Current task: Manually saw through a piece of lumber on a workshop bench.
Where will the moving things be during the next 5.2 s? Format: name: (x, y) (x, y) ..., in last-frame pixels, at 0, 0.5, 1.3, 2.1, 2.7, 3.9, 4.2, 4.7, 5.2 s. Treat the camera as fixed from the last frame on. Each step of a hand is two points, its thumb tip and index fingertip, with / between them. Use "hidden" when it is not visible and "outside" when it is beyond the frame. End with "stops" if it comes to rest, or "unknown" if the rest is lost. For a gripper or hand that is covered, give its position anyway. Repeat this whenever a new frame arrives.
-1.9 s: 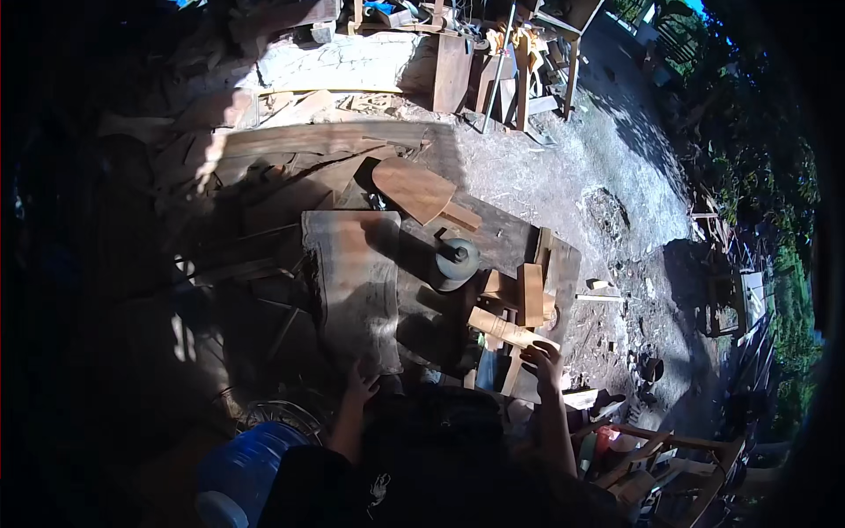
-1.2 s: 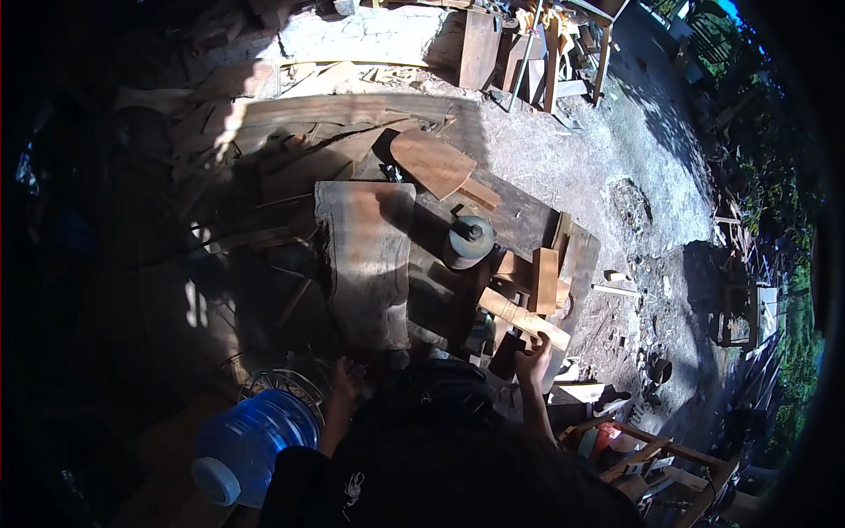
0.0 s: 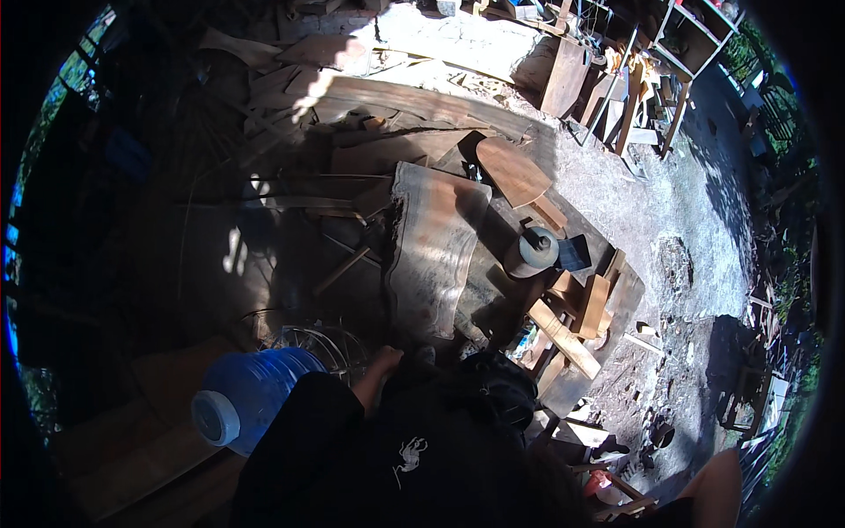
live-edge wooden slab: (434, 248) (434, 248) (434, 248) (434, 248) (434, 248) (425, 274) (426, 259) (429, 261) (432, 264)
left hand: (401, 352)/(396, 359) (408, 357)/(402, 361) (388, 354)/(383, 353) (379, 375)/(375, 376) (401, 336)/(411, 344) (367, 317)/(356, 306) (368, 274)/(348, 272) (363, 271)/(341, 264) (360, 276)/(336, 267)

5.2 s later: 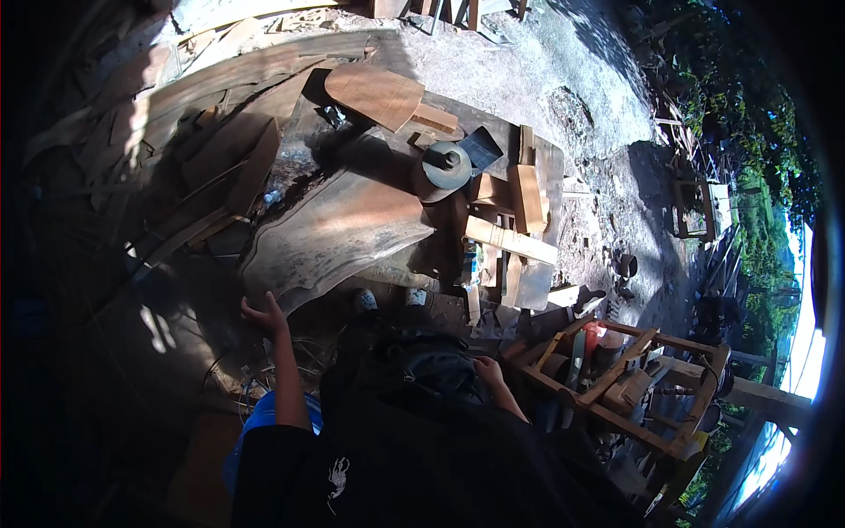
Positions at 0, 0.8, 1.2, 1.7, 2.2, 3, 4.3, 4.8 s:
pale lumber piece with pencil marks: (511, 240) (511, 240) (511, 240) (511, 240) (511, 240) (511, 240) (506, 253) (352, 269)
left hand: (269, 291)/(242, 298) (272, 335)/(255, 343) (296, 339)/(286, 342) (309, 347)/(306, 350) (307, 349)/(306, 352) (310, 315)/(302, 312) (428, 273)/(432, 242) (334, 329)/(312, 314)
right hand: (472, 359)/(472, 359) (452, 334)/(455, 329) (450, 331)/(454, 323) (457, 328)/(463, 327) (425, 423)/(392, 376) (474, 429)/(475, 426) (565, 298)/(564, 292) (456, 267)/(460, 274)

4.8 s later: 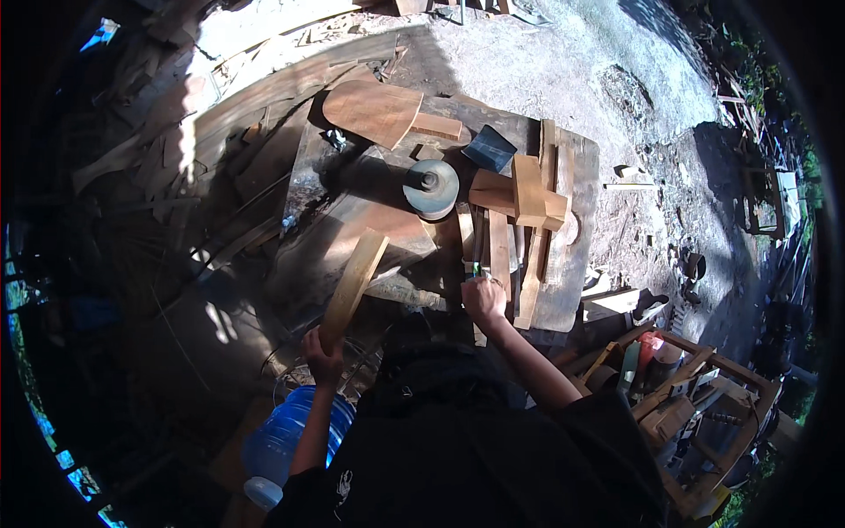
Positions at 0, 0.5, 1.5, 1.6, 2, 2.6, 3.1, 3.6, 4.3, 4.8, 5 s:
pale lumber piece with pencil marks: (351, 289) (379, 246) (368, 250) stops
hand saw with narrow dark blade: (477, 259) (483, 256) (328, 270) (334, 270) (337, 275) (353, 291) (326, 250) (353, 258) (392, 238) (366, 231) (332, 234)
left hand: (343, 339)/(324, 324) (355, 285)/(337, 266) (370, 316)/(382, 313) (370, 318)/(382, 312) (363, 314)/(379, 305) (371, 351)/(343, 330) (376, 330)/(376, 313) (380, 340)/(381, 331) (288, 306)/(316, 271) (280, 311)/(307, 278) (312, 272)/(322, 259)
right hand: (469, 285)/(476, 292) (492, 283)/(500, 290) (392, 356)/(390, 347) (388, 356)/(387, 346) (379, 354)/(378, 347) (382, 343)/(374, 329) (386, 335)/(391, 322) (373, 355)/(368, 323) (369, 309)/(369, 296) (335, 330)/(329, 317) (357, 326)/(350, 318)

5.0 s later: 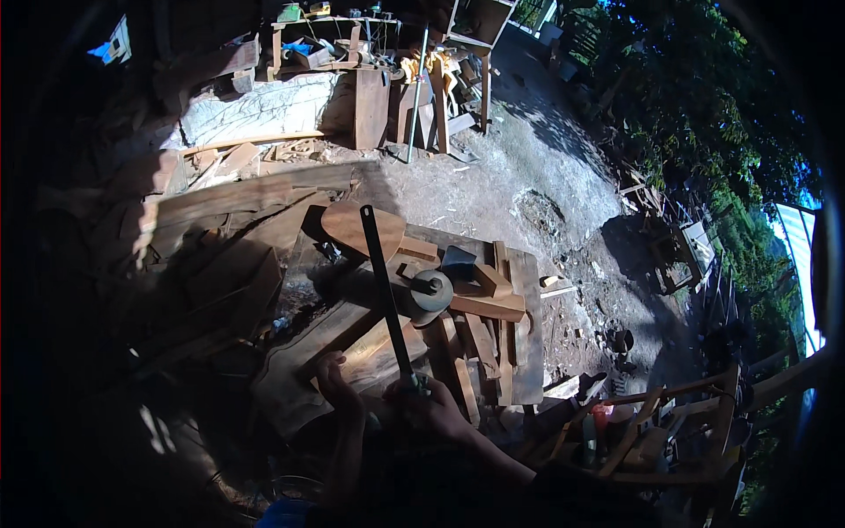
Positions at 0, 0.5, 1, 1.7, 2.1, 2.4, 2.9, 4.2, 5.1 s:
pale lumber piece with pencil marks: (362, 350) (369, 347) (373, 344) (356, 331) stops
hand saw with narrow dark blade: (391, 310) (387, 378) (365, 359) (356, 345) (358, 347) (358, 347) (343, 335) (370, 328) (354, 354)
left hand: (327, 362)/(335, 352) (330, 358)/(329, 366) (343, 362)/(333, 360) (344, 360)/(324, 344) (319, 339)/(306, 333) (318, 342)/(297, 331) (322, 346)/(301, 332) (302, 362)/(297, 342) (307, 347)/(295, 333)
right hand: (406, 395)/(397, 390) (416, 411)/(421, 415) (388, 387)/(393, 396) (382, 376)/(388, 383) (388, 380)/(391, 377) (388, 379)/(391, 376) (372, 370)/(377, 369) (385, 365)/(388, 373) (381, 386)/(388, 382)

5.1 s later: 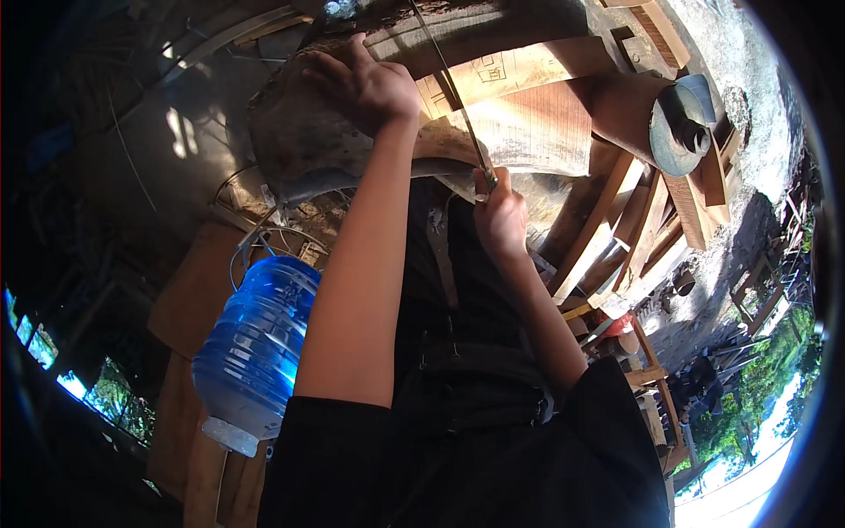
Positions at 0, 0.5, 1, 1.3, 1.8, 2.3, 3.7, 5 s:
hand saw with narrow dark blade: (459, 103) (469, 140) (491, 175) (465, 116) (455, 89) (474, 118) (476, 134) (463, 131)
right hand: (477, 180)/(491, 180) (485, 201)/(497, 206) (502, 235)/(513, 239) (477, 188)/(489, 194) (470, 166)/(482, 170) (484, 192)/(496, 197) (482, 206)/(493, 211) (474, 189)/(485, 191)

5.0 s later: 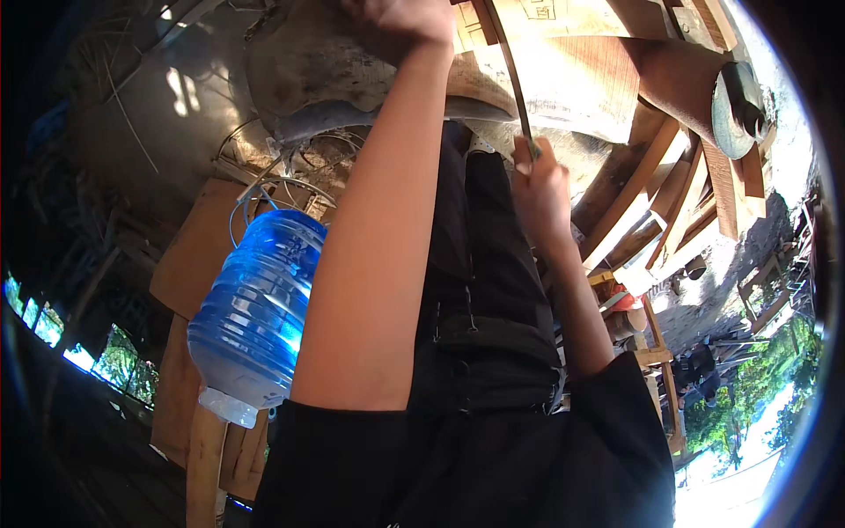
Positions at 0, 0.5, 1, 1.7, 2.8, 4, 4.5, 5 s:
pale lumber piece with pencil marks: (531, 18) (546, 24) (544, 24) (546, 23) (539, 32) (549, 30) (566, 28) (565, 25)
hand saw with narrow dark blade: (512, 77) (533, 97) (527, 110) (583, 73) (528, 99) (532, 87) (546, 64) (531, 34)
right hand: (519, 141)/(531, 146) (527, 175)/(536, 185) (526, 189)/(531, 196) (572, 156)/(582, 142) (524, 173)/(540, 180) (530, 161)/(539, 163) (550, 124)/(559, 140) (540, 109)/(551, 127)

